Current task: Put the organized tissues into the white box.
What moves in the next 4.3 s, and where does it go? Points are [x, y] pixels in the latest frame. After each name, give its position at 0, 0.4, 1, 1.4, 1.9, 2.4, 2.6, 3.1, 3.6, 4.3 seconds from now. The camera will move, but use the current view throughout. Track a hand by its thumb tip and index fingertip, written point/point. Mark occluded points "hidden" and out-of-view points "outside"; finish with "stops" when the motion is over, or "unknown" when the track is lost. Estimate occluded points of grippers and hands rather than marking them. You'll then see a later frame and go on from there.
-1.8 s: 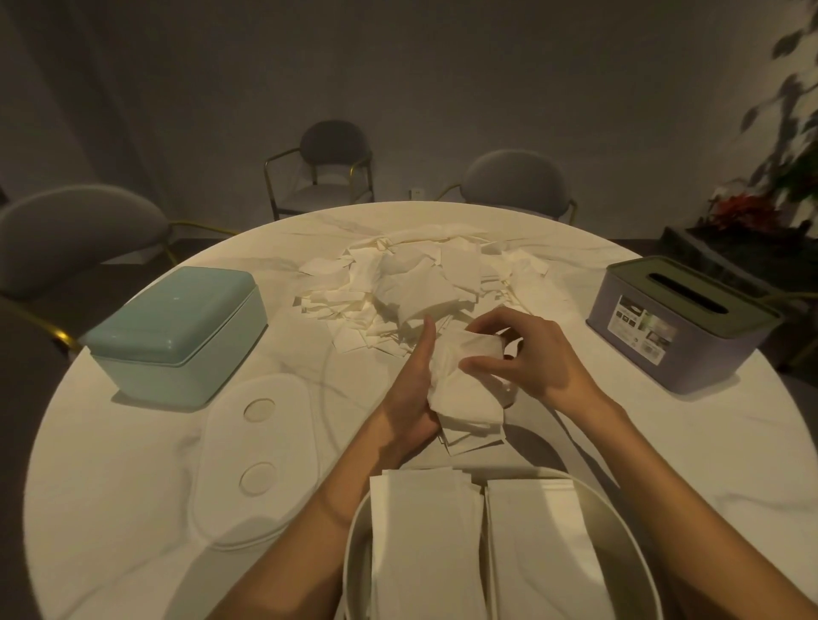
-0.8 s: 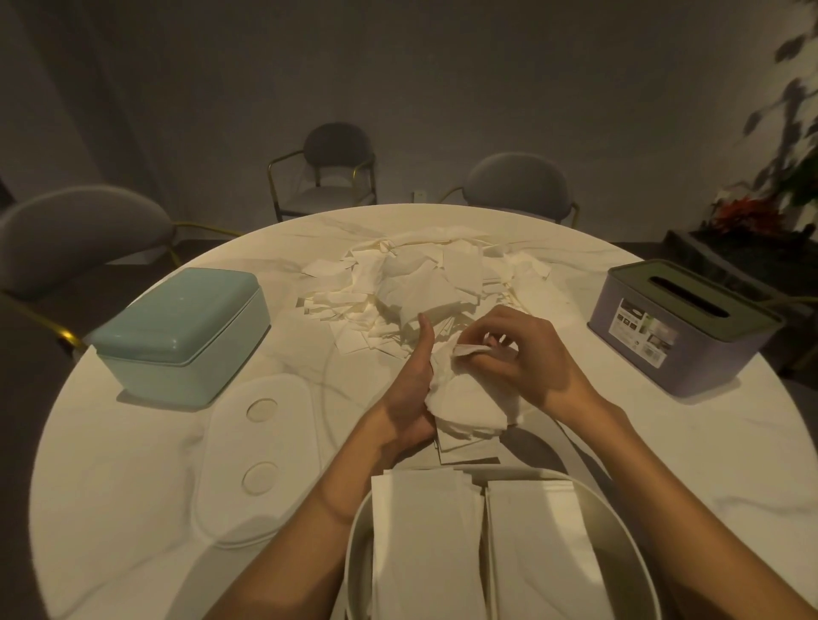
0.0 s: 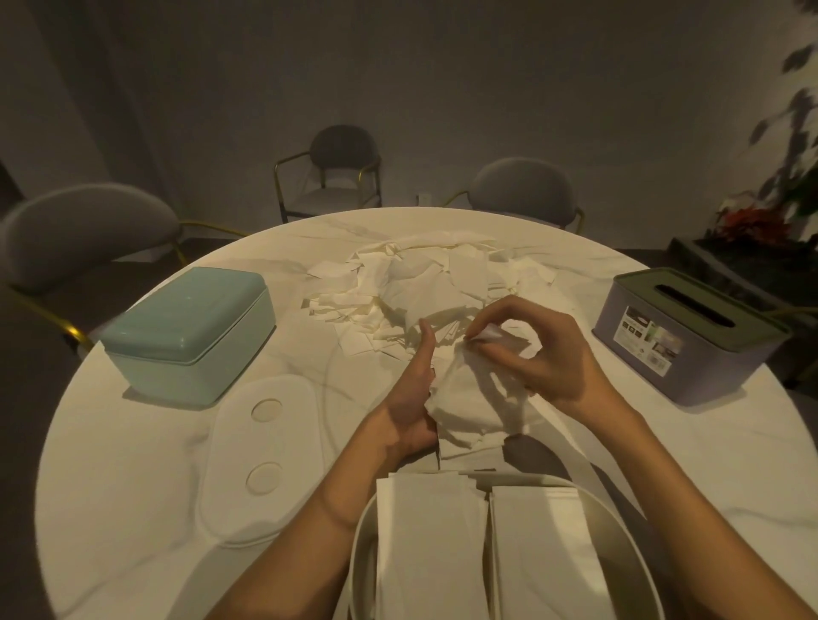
stack of white tissues: [473, 390] [469, 388] [467, 392] [450, 375] [449, 368] [459, 383] [461, 385] [456, 378] [458, 387] [464, 393]
left hand: [425, 319]/[487, 349] [431, 326]/[480, 347] [461, 343]/[477, 341] [432, 335]/[456, 339] [413, 320]/[453, 333] [442, 326]/[481, 336] [466, 353]/[480, 351] [426, 311]/[463, 332] [431, 321]/[482, 338] [470, 362]/[485, 356]
right hand: [474, 340]/[473, 331] [485, 316]/[484, 307] [502, 323]/[492, 313] [468, 343]/[466, 348] [476, 332]/[475, 322] [468, 366]/[482, 346] [480, 342]/[484, 340] [491, 319]/[483, 302] [478, 340]/[479, 328] [475, 341]/[485, 334]

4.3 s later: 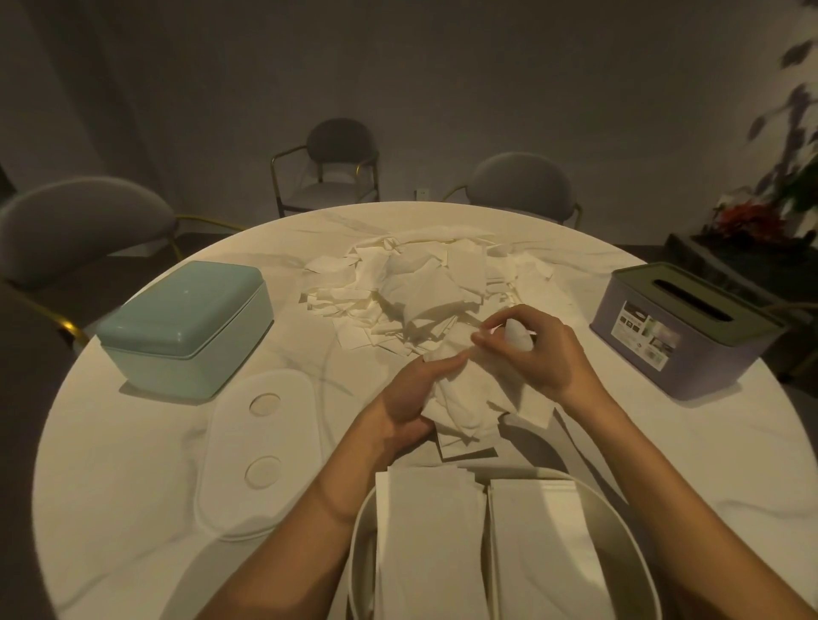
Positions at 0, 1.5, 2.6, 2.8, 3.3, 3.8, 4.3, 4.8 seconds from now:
stack of white tissues: [463, 387] [451, 359] [467, 381] [467, 382] [423, 346] [423, 354] [454, 380] [453, 367]
left hand: [468, 357]/[483, 351] [452, 338]/[473, 340] [443, 318]/[508, 345] [473, 340]/[502, 347] [425, 339]/[443, 319] [404, 312]/[436, 310] [434, 316]/[488, 349] [440, 333]/[477, 345]
right hand: [473, 336]/[483, 329] [484, 353]/[482, 345] [479, 340]/[480, 312] [476, 332]/[488, 311] [461, 381]/[464, 368] [500, 327]/[480, 313] [455, 367]/[468, 317] [474, 346]/[477, 318]

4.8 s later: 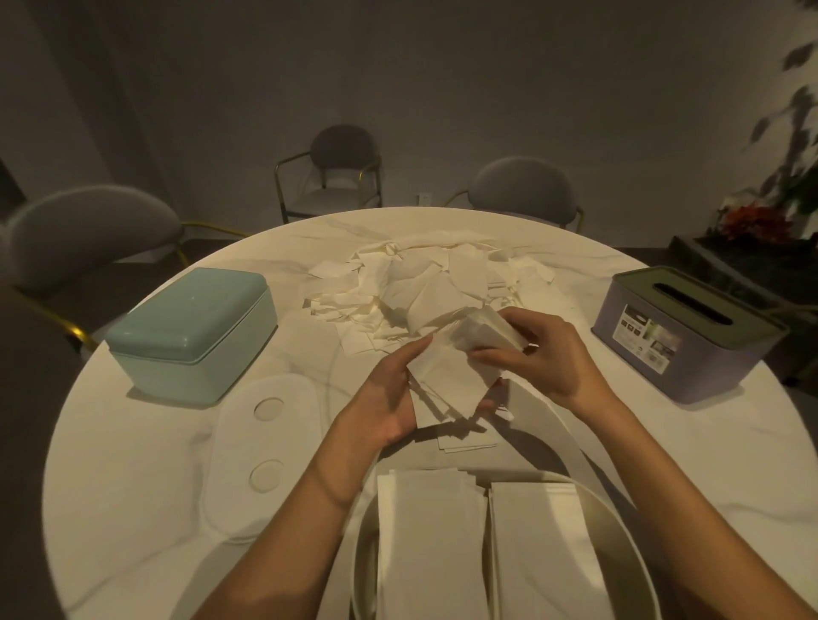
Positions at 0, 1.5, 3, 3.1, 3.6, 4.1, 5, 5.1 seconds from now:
stack of white tissues: [454, 371] [401, 366] [444, 368] stops
left hand: [441, 337]/[478, 349] [382, 304]/[420, 323] [422, 332]/[429, 339] [418, 337]/[429, 335] [416, 324]/[416, 326] [438, 337]/[435, 339] [442, 364]/[433, 348] [444, 365]/[434, 345]
right hand: [475, 350]/[477, 322] [461, 405]/[473, 408] [450, 371]/[445, 322] [449, 373]/[440, 333] [447, 374]/[450, 318] [462, 364]/[455, 336] [471, 361]/[461, 336] [471, 362]/[464, 339]

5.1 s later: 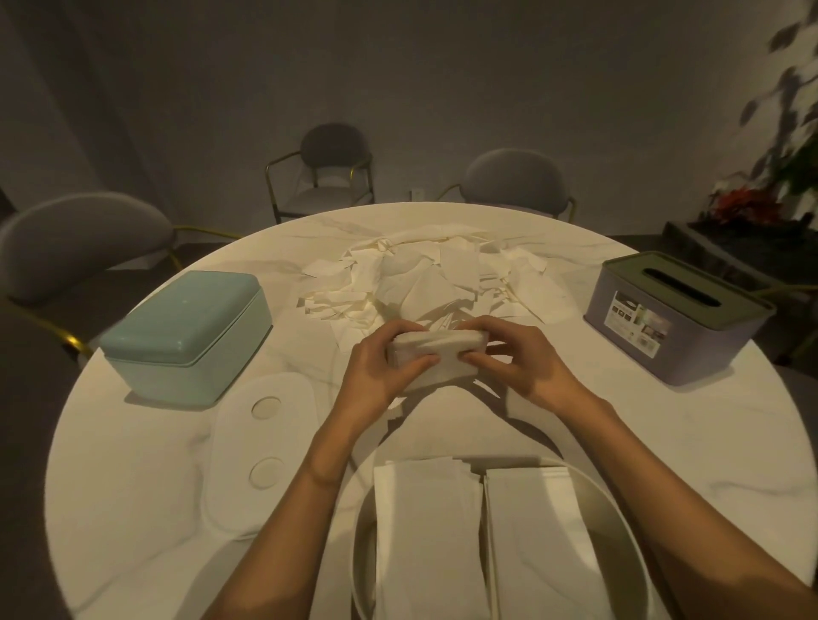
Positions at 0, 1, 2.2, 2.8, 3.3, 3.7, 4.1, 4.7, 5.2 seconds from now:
stack of white tissues: [438, 357] [548, 525] stops
stack of white tissues: hidden hidden hidden [431, 286] [441, 346] [414, 343] [448, 360] [455, 374] [397, 346]
left hand: [437, 358]/[427, 338] [551, 539]/[491, 458] [394, 328]/[391, 334] [377, 308]/[375, 321] [421, 331]/[424, 324] [419, 339]/[413, 320] [432, 323]/[454, 331] [453, 321]/[499, 348] [372, 302]/[430, 327]
right hand: [464, 354]/[456, 331] [535, 437]/[524, 431] [418, 322]/[392, 283] [445, 271]/[440, 266] [470, 320]/[466, 328] [487, 323]/[490, 313] [456, 330]/[459, 320] [456, 345]/[458, 307] [461, 433]/[473, 404]

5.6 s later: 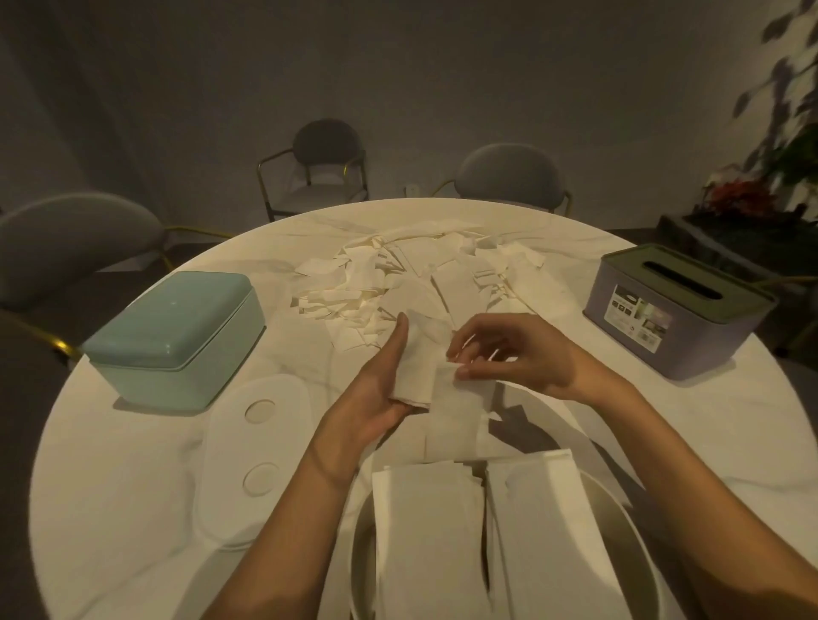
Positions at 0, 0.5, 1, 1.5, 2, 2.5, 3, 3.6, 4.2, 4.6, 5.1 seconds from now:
stack of white tissues: [419, 362] [404, 343] [355, 340] [363, 341] [427, 355] [415, 348] [392, 349] [381, 347] [380, 348] [425, 362] [442, 378]
left hand: [406, 314]/[446, 337] [402, 311]/[430, 339] [327, 298]/[370, 311] [343, 302]/[388, 330] [420, 316]/[450, 333] [379, 304]/[434, 322] [375, 305]/[408, 320] [366, 305]/[404, 318] [362, 311]/[397, 321] [392, 311]/[446, 324] [416, 311]/[483, 342]
right hand: [458, 369]/[453, 352] [444, 309]/[441, 292] [438, 358]/[414, 319] [434, 345]/[438, 327] [434, 311]/[439, 315] [415, 313]/[416, 316] [435, 312]/[468, 281] [407, 307]/[406, 280] [418, 271]/[427, 249] [420, 337]/[429, 312] [457, 339]/[455, 328]

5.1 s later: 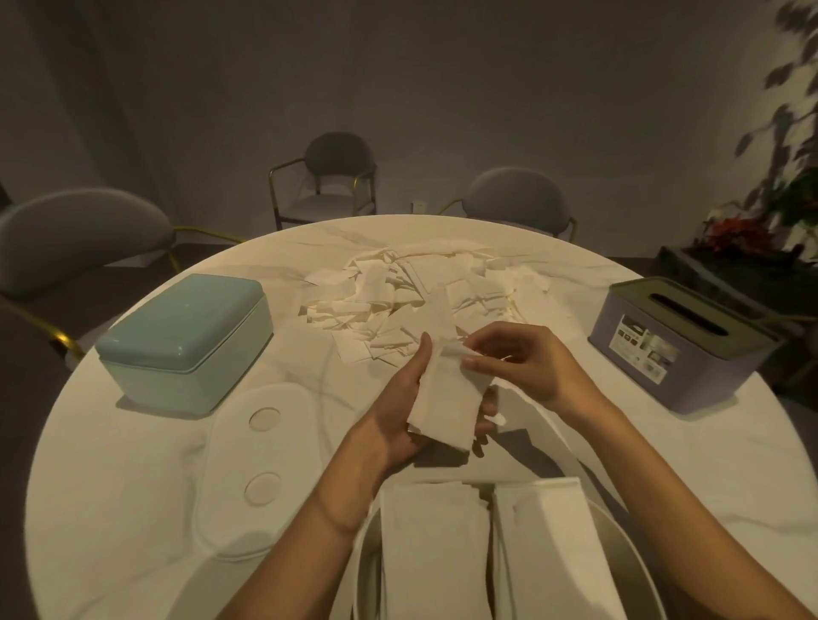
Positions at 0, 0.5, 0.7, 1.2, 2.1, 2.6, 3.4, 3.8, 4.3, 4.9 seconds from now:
stack of white tissues: [450, 396] [454, 368] [449, 368] [449, 375] [447, 376] [443, 381] [446, 517] [443, 570] [436, 571] [444, 573]
left hand: [428, 328]/[492, 363] [474, 375]/[449, 363] [449, 380]/[436, 363] [447, 358]/[440, 351] [435, 342]/[439, 350] [433, 377]/[429, 363] [440, 558]/[386, 481] outside/[406, 501] outside/[420, 522] [424, 462]/[403, 431]
right hand: [468, 359]/[465, 348] [478, 369]/[473, 348] [466, 377]/[470, 351] [459, 383]/[449, 338] [459, 377]/[448, 346] [469, 389]/[463, 355] [435, 441]/[426, 421] [427, 511]/[445, 456] outside/[436, 514] [456, 407]/[455, 382]

